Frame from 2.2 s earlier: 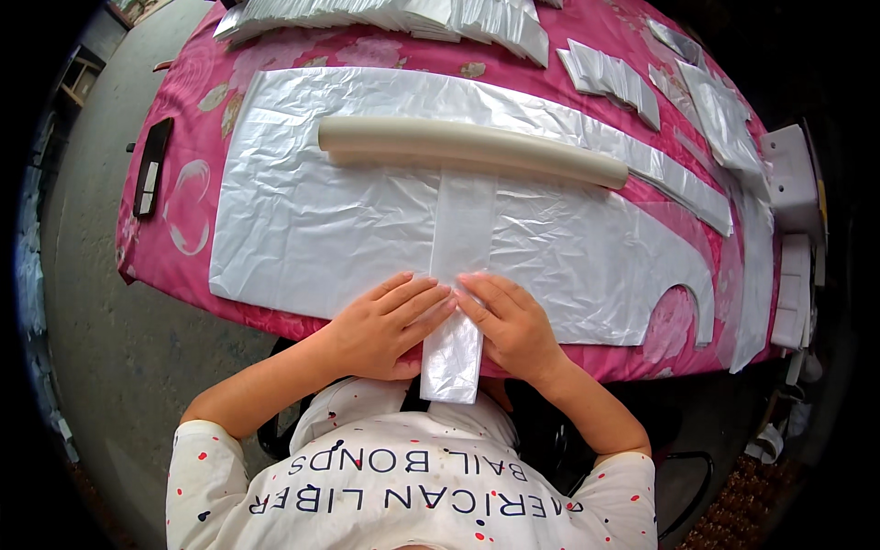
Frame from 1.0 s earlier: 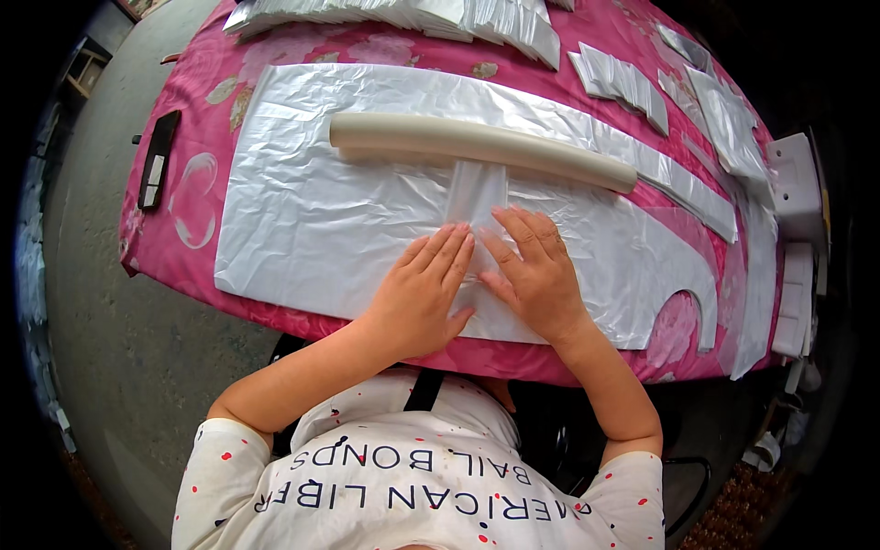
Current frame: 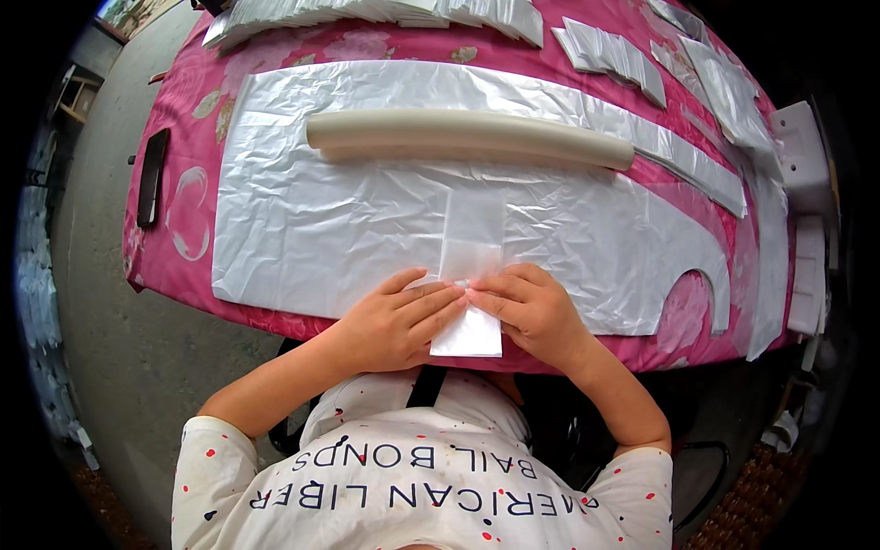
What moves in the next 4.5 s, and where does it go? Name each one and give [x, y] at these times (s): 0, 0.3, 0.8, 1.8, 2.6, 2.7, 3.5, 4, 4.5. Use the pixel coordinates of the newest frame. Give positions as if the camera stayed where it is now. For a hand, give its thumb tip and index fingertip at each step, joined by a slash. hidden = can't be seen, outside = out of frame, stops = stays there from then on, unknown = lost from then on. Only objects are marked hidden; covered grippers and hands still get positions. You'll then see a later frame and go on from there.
beige tube roller: [472, 133] [472, 133] [472, 133] [472, 133] [472, 133] [472, 133] [472, 133] [472, 176] [539, 224]
translucent white plastic bag: [469, 279] [472, 273] [469, 239] [482, 236] [333, 356] [350, 362] [656, 90] stops
left hand: [434, 334]/[463, 301] [435, 316]/[465, 285] [443, 254]/[420, 196] [510, 298]/[476, 200] [347, 371]/[354, 368] [357, 376]/[360, 366] [382, 347]/[387, 318] [468, 291]/[478, 226] [550, 300]/[564, 244]
right hand: [494, 311]/[476, 294] [500, 303]/[486, 285] [491, 243]/[506, 271] [504, 266]/[518, 264] [327, 376]/[310, 336] [357, 365]/[356, 351] [651, 86]/[662, 80] [537, 262]/[542, 214] [659, 245]/[674, 218]

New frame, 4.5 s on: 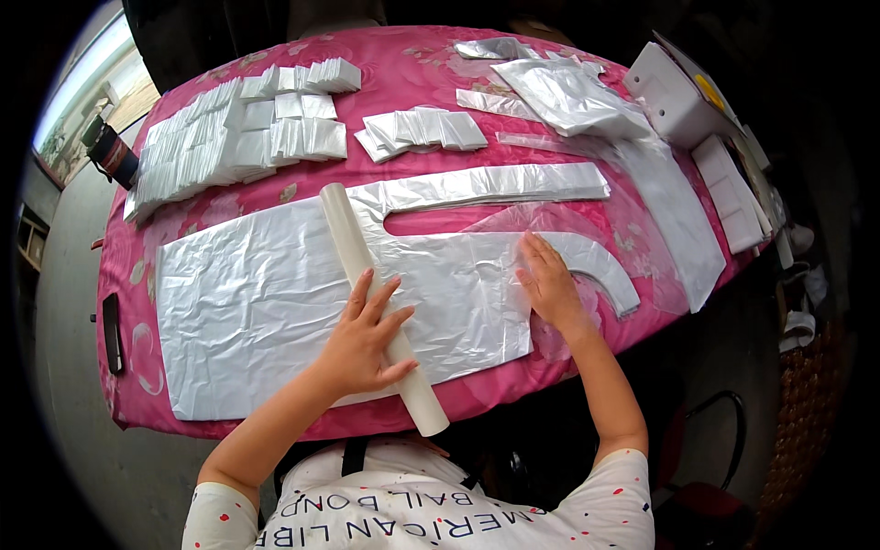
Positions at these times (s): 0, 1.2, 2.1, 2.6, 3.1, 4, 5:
beige tube roller: [380, 305] [390, 300] [402, 312] [391, 314] stops
translucent white plastic bag: [330, 302] [359, 336] [298, 314] [308, 308] [318, 300] [324, 259] [259, 319]
left hand: [412, 361]/[407, 313] [340, 355]/[361, 359] [206, 328]/[206, 308] [380, 336]/[372, 291] [379, 335]/[370, 291] [389, 335]/[376, 292] [282, 359]/[251, 314]
right hand: [519, 271]/[526, 239] [348, 446]/[332, 408] [421, 439]/[451, 425] [411, 435]/[450, 423] [404, 189]/[391, 204] [300, 170]/[287, 155] [236, 266]/[238, 262]

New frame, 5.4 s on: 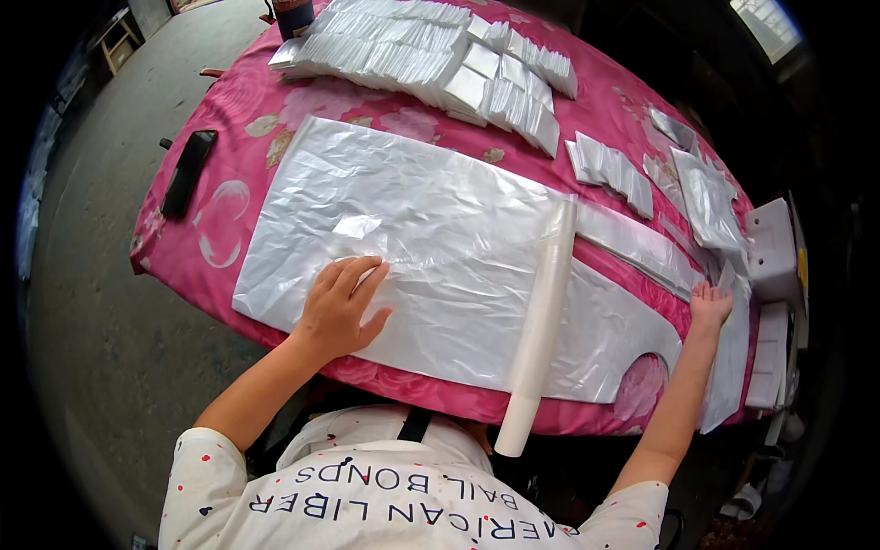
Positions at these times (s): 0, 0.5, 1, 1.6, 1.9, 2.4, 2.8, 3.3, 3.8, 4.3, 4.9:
beige tube roller: [543, 319] [538, 319] [383, 274] [291, 242] [294, 250] [416, 265] [418, 327] [406, 350] [369, 398] [461, 335] [459, 313]
translucent white plastic bag: [433, 275] [434, 282] [373, 262] [299, 215] [300, 227] [428, 243] [433, 314] [425, 331] [528, 308] [479, 301] [481, 285]
left hand: [382, 309]/[386, 272] [392, 333]/[408, 305] [292, 340]/[288, 306] [285, 365]/[249, 316] [284, 384]/[291, 339] [360, 375]/[373, 347] [360, 380]/[375, 387] [339, 405]/[365, 421] [309, 441]/[329, 434] [430, 341]/[451, 305] [438, 431]/[467, 383]
right hand: [730, 294]/[712, 286] [529, 395]/[534, 339] [333, 431]/[294, 379] [261, 254]/[251, 211] [276, 216]/[315, 172] [390, 240]/[412, 221] [491, 248]/[499, 237] [501, 268]/[494, 273] [616, 245]/[612, 249] [552, 225]/[548, 227] [503, 309]/[510, 265]

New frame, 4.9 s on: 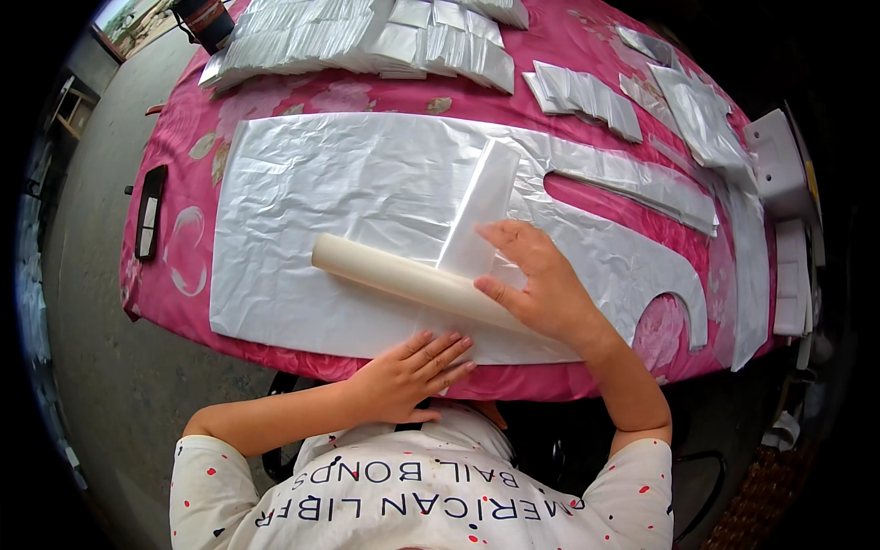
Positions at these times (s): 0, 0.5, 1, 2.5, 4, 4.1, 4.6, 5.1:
beige tube roller: [437, 289] [600, 239] [474, 222] [479, 191] stops
translucent white plastic bag: [465, 250] [470, 262] [459, 274] [462, 254] [445, 273] [445, 274] [459, 277] [420, 383]
left hand: [444, 416]/[467, 360] [437, 402]/[470, 365] [448, 399]/[480, 373] [460, 340]/[455, 275] [429, 291]/[402, 230] [423, 289]/[398, 224] [483, 327]/[454, 241] [401, 404]/[430, 357]
right hand: [486, 276]/[486, 224] [595, 282]/[608, 238] [497, 243]/[482, 204] [472, 286]/[482, 285] [474, 283]/[484, 299] [472, 282]/[486, 300] [472, 297]/[486, 299] [477, 400]/[473, 373]

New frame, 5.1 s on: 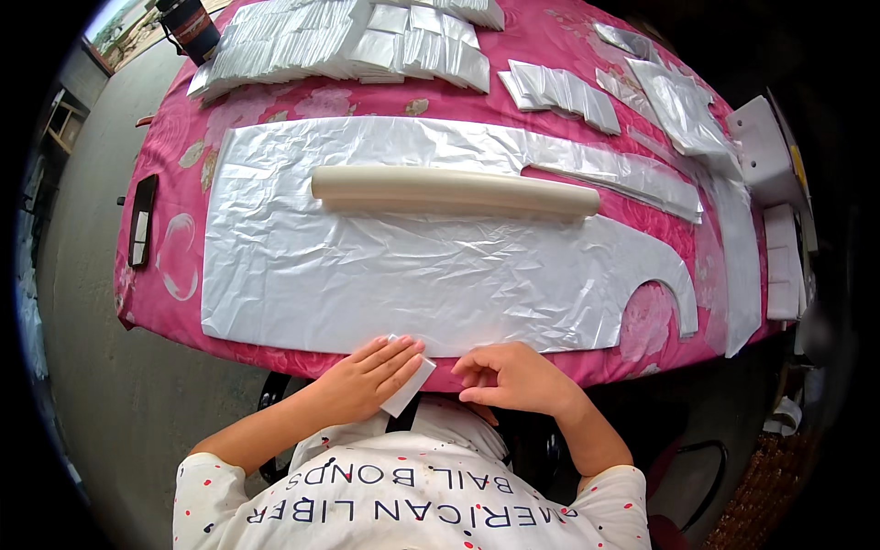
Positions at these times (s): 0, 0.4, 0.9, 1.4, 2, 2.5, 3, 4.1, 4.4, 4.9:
beige tube roller: [457, 190] [457, 190] [457, 190] [453, 203] [516, 275] [530, 276] [513, 274] stops
translucent white plastic bag: [407, 379] [425, 317] [598, 114] [610, 114] stops
translucent white plastic bag: [419, 254] [419, 254] [419, 254] [419, 254] [419, 254] [513, 261] [390, 263] [407, 235] [414, 227] [419, 185]
left hand: [390, 402]/[416, 354] [382, 395]/[375, 317] [381, 357]/[374, 299] [438, 341]/[446, 280] [523, 361]/[529, 301] [542, 356]/[547, 295] [277, 280]/[281, 270] [482, 288]/[487, 240] [484, 289]/[486, 239] [491, 289]/[490, 240]
right hand: [464, 393]/[459, 367] [451, 303]/[441, 287] [608, 130]/[608, 121] [538, 237]/[543, 204] [649, 275]/[655, 253] [621, 298]/[630, 296] [505, 395]/[536, 367] [515, 167]/[503, 196] [615, 139]/[606, 127] [339, 163]/[335, 125]

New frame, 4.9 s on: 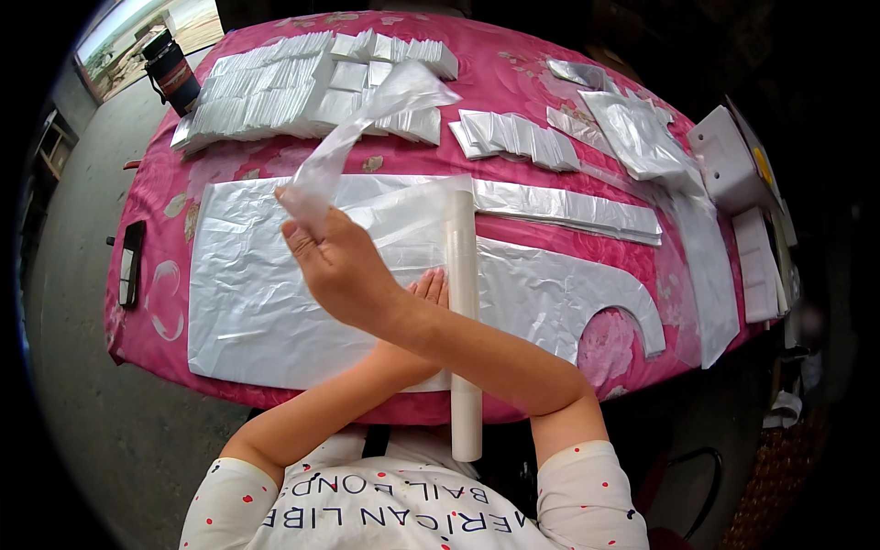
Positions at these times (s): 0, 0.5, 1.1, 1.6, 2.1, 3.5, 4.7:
beige tube roller: [463, 313] [463, 313] [437, 329] [278, 312] [222, 305] [330, 373] [397, 340]
translucent white plastic bag: [385, 234] [373, 267] [391, 276] [310, 289] [257, 275] [360, 334] [422, 284]
left hand: [449, 329]/[445, 284] [436, 293]/[440, 249] [373, 204]/[379, 196] [194, 363]/[198, 341] [252, 411]/[207, 373] [299, 427]/[332, 439] [371, 372]/[382, 336]
right hand: [301, 224]/[298, 189] [330, 340]/[316, 293] [431, 359]/[414, 305] [295, 348]/[272, 306] [202, 289]/[192, 243] [401, 236]/[400, 237] [452, 206]/[454, 213]

